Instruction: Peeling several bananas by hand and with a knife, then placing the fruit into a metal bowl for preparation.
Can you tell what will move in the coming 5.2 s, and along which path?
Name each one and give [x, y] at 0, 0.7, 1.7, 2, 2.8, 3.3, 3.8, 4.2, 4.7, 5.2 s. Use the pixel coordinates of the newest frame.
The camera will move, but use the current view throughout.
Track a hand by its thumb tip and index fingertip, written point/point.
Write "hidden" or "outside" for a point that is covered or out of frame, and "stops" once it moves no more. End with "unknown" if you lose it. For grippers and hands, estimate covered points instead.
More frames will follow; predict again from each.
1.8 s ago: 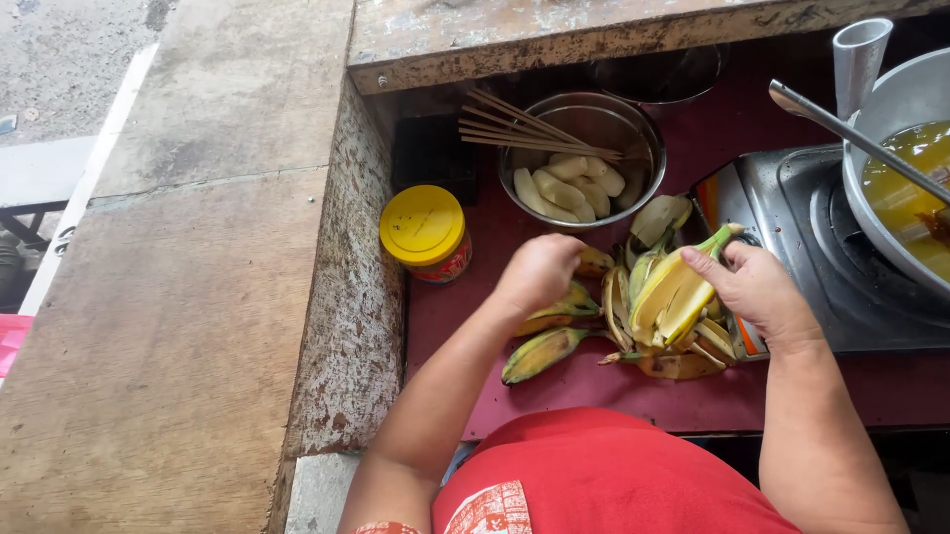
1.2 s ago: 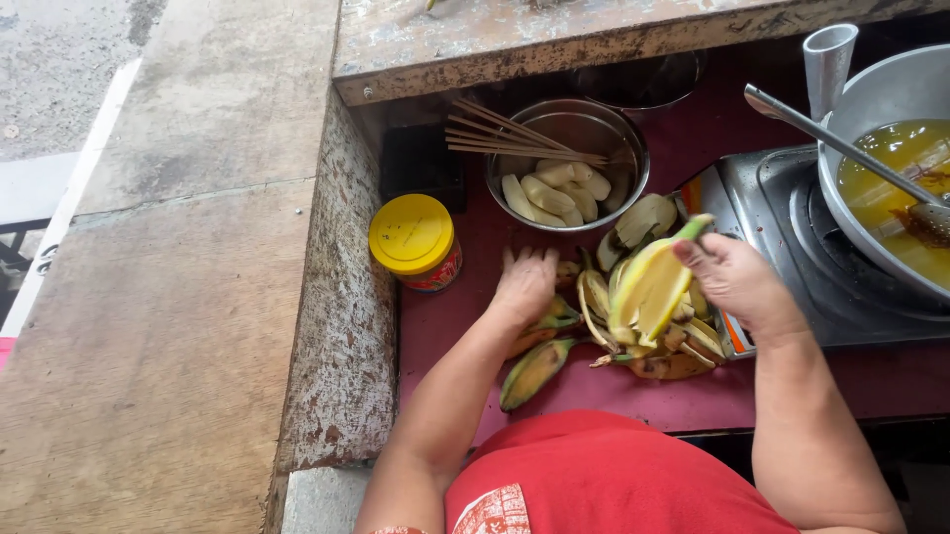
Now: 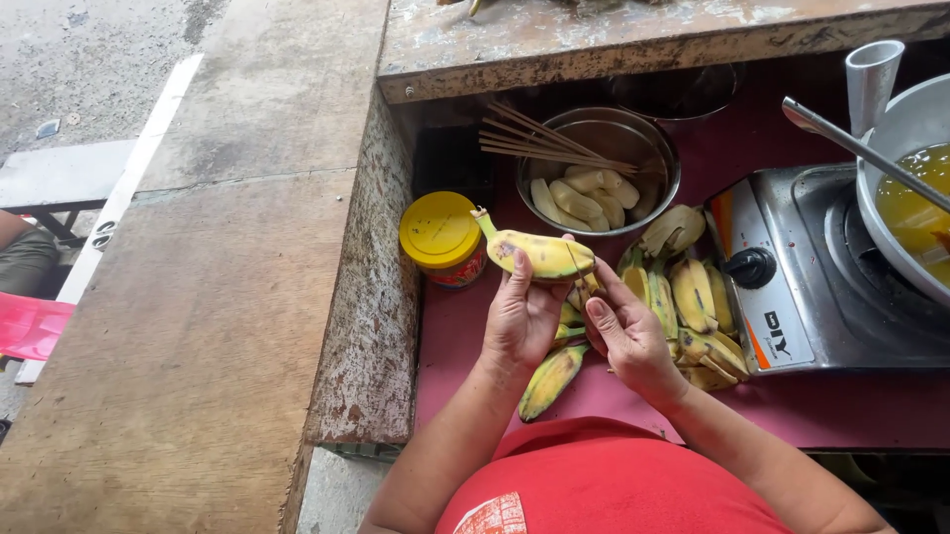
paring knife with dark handle: [588, 301] [599, 287] [559, 310] [564, 302] [570, 297] [577, 303] [580, 277] [587, 277] [603, 262] [618, 248]
yellow banana with dark bruises: [537, 255] [541, 254] [525, 258] [514, 252] [522, 246] [537, 251] [533, 263] [550, 267] [574, 274] [577, 272]
left hand: [522, 249]/[525, 228] [514, 241]/[523, 227] [481, 239]/[510, 229] [473, 250]/[492, 237] [513, 255]/[508, 228] [550, 276]/[521, 231] [508, 249]/[519, 237] [524, 253]/[535, 242] [565, 271]/[562, 245] [586, 288]/[551, 274]
right hand: [591, 301]/[584, 257] [609, 273]/[587, 247] [569, 321]/[552, 280] [566, 308]/[555, 281] [571, 285]/[564, 284] [579, 271]/[567, 275] [549, 321]/[546, 273] [582, 296]/[559, 265] [583, 279]/[563, 252] [599, 270]/[585, 261]

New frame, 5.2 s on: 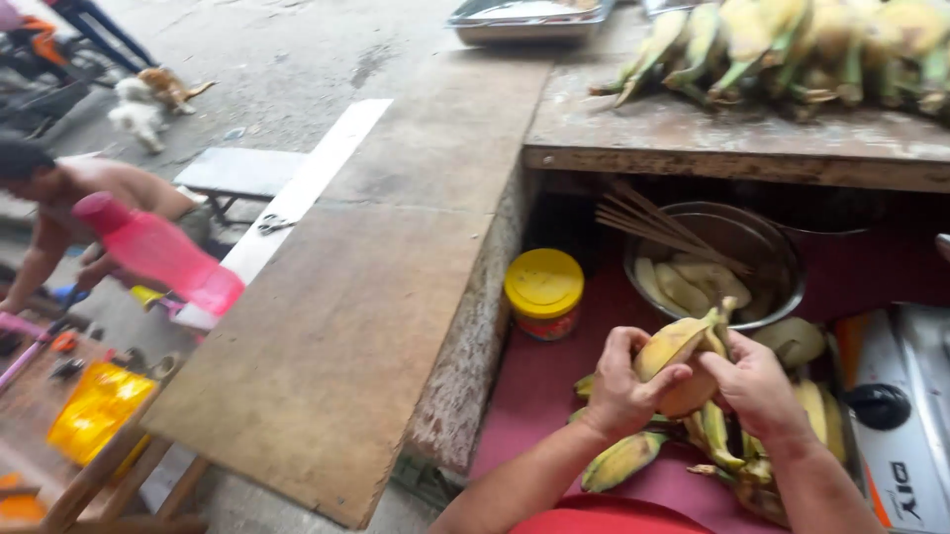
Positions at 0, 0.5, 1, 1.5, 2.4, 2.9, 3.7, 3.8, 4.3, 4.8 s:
paring knife with dark handle: [722, 341] [740, 332] [734, 339] [774, 337] [779, 361] [658, 395] [661, 386] stops
yellow banana with dark bruises: [675, 353] [664, 377] [672, 367] [636, 352] [609, 344] [631, 348] [633, 343] [633, 343] [636, 345] [628, 342]
left hand: [685, 369]/[648, 348] [631, 336]/[688, 354] [696, 392]/[650, 339] [636, 335]/[640, 317] [578, 297]/[642, 301] [597, 305]/[629, 315] [600, 299]/[629, 309] [602, 300]/[629, 310] [608, 305]/[628, 313] [597, 309]/[615, 306]
right hand: [698, 357]/[684, 344] [702, 358]/[692, 348] [708, 358]/[696, 327] [731, 358]/[736, 330] [744, 367]/[799, 346] [655, 412]/[659, 360] [657, 398]/[658, 349] [659, 398]/[660, 350] stops

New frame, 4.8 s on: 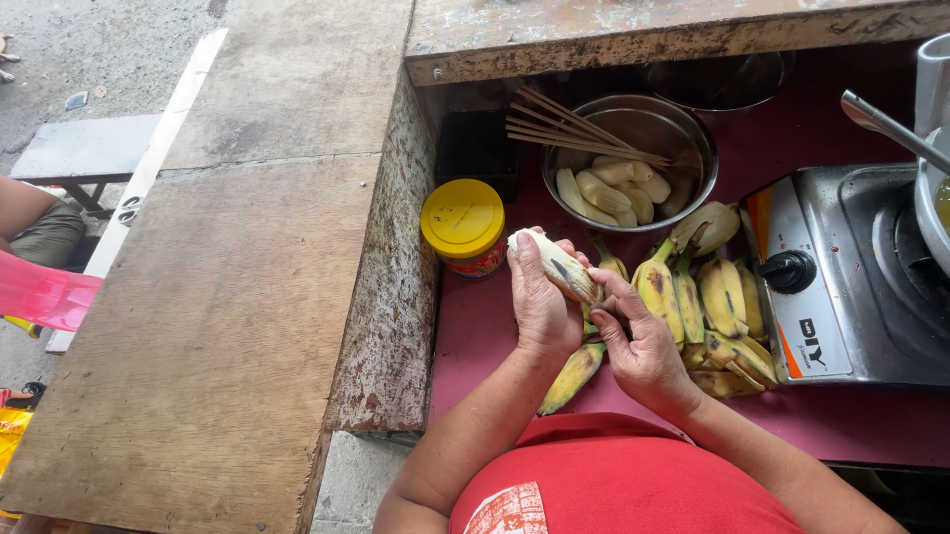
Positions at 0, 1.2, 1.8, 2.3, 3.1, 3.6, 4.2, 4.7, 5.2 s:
paring knife with dark handle: [591, 300] [608, 294] [632, 311] [727, 278] [678, 358] [695, 305] [647, 290] [626, 291] [606, 292]
yellow banana with dark bruises: [555, 266] [568, 265] [583, 268] [596, 194] [587, 196] stops
long-stemmed yellow-green banana: [564, 337] [564, 337] [564, 337] [564, 337] [564, 337] [561, 327] [531, 298] [487, 274] [535, 272]
green-yellow spotted banana: [572, 378] [572, 378] [572, 378] [572, 378] [572, 378] [543, 370] [614, 326] [641, 361] [581, 347]
left hand: [517, 238]/[537, 230] [530, 235]/[547, 231] [545, 229]/[574, 232] [599, 155]/[591, 173] [560, 325]/[552, 302] [549, 326]/[548, 293] [527, 299]/[521, 261] [479, 278]/[469, 260] [526, 268]/[511, 250]
right hand: [596, 313]/[589, 273] [608, 306]/[600, 266] [638, 302]/[629, 259] [715, 285]/[730, 260] [667, 369]/[663, 360] [670, 336]/[681, 305] [605, 337]/[606, 301] [629, 377]/[639, 364] [622, 308]/[603, 275]

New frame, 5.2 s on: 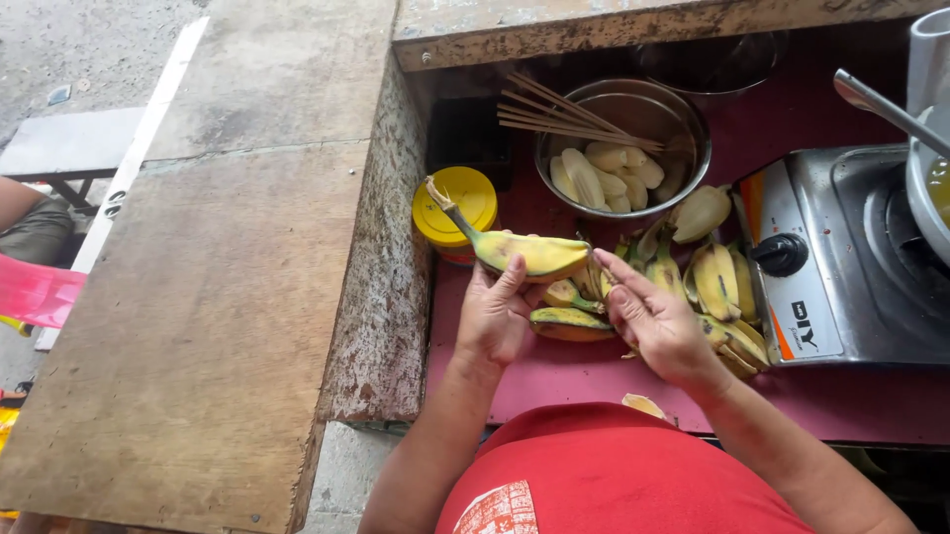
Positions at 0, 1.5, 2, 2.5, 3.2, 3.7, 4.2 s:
paring knife with dark handle: [601, 274] [631, 300] [594, 309] [595, 280] [615, 297] [619, 285] [614, 283]
long-stemmed yellow-green banana: [530, 255] [549, 248] [550, 254] [558, 253] [567, 250] [569, 284] [566, 276]
left hand: [521, 253]/[506, 235] [516, 204]/[545, 220] [492, 219]/[555, 227] [543, 245]/[552, 228] [575, 259]/[562, 231] [550, 243]/[559, 253] [538, 238]/[550, 260]
right hand: [617, 291]/[598, 258] [644, 310]/[621, 246] [596, 322]/[582, 276] [603, 283]/[596, 273] [622, 265]/[596, 270] [592, 323]/[578, 278] [599, 313]/[586, 255]

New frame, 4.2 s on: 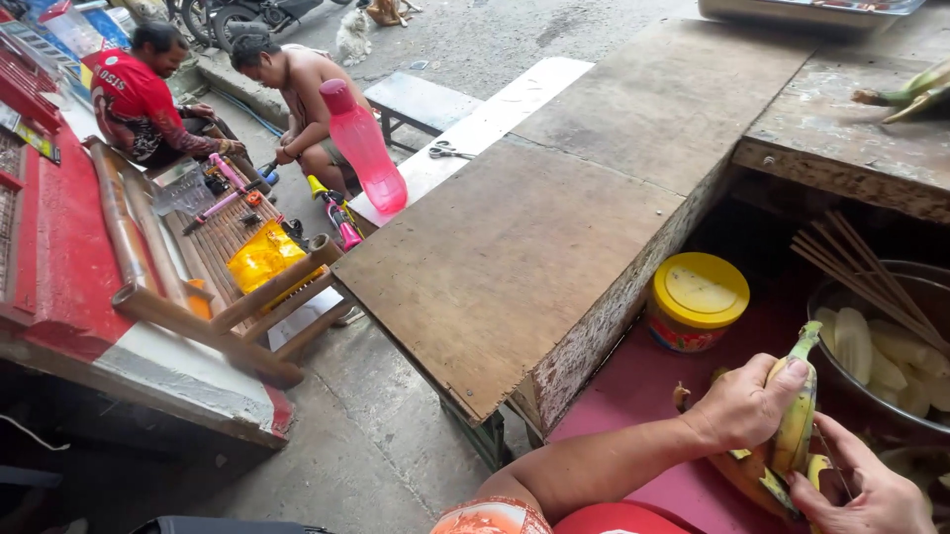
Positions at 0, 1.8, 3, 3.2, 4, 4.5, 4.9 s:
paring knife with dark handle: [834, 463] hidden [861, 427] [905, 441] outside outside outside
long-stemmed yellow-green banana: [793, 415] [827, 441] [816, 427] [832, 427] [782, 399] [785, 373] [912, 360]
left hand: [804, 361]/[787, 390] [795, 405]/[833, 441] [822, 446]/[811, 392] [831, 438]/[823, 407] [773, 370]/[810, 386] [796, 366]/[801, 358] [847, 334]/[831, 311]
right hand: [793, 479]/[815, 415] [845, 424]/[839, 395] [850, 431]/[840, 418] [872, 436]/[849, 412] [937, 471]/[909, 466] outside outside

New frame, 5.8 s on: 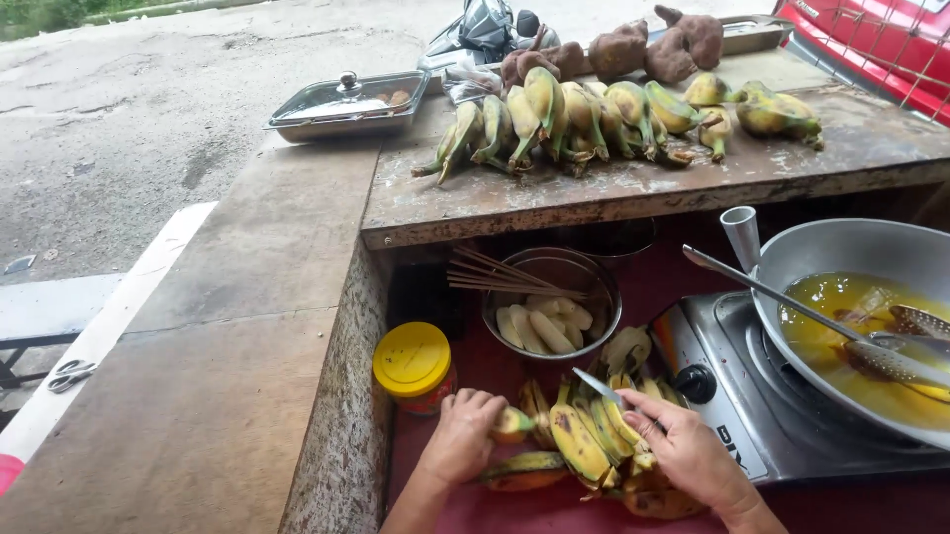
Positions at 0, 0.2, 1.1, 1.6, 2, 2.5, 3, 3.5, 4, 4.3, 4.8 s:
paring knife with dark handle: [612, 395] [627, 406] [574, 439] [565, 409] [563, 396] [558, 400] [556, 416] [542, 403] [614, 354] [625, 333] [553, 411]
short-stemmed yellow banana: [506, 424] [501, 388] [501, 374] [496, 373] [497, 375] [500, 372] [491, 388] [491, 395] [495, 429] [512, 433] [524, 424]
left hand: [484, 439]/[504, 409] [505, 410]/[503, 367] [480, 373]/[495, 359] [486, 378]/[486, 356] [495, 389]/[489, 360] [473, 373]/[495, 347] [480, 361]/[506, 357] [482, 370]/[494, 347] [489, 411]/[534, 393] [500, 398]/[522, 379] [493, 381]/[512, 388]
right hand: [624, 419]/[618, 391] [626, 404]/[610, 377] [561, 406]/[546, 366] [558, 395]/[548, 357] [563, 384]/[547, 366] [560, 390]/[538, 376] [558, 399]/[530, 381] [560, 412]/[539, 384] [617, 350]/[599, 330] [622, 374]/[625, 325] [542, 469]/[538, 427]

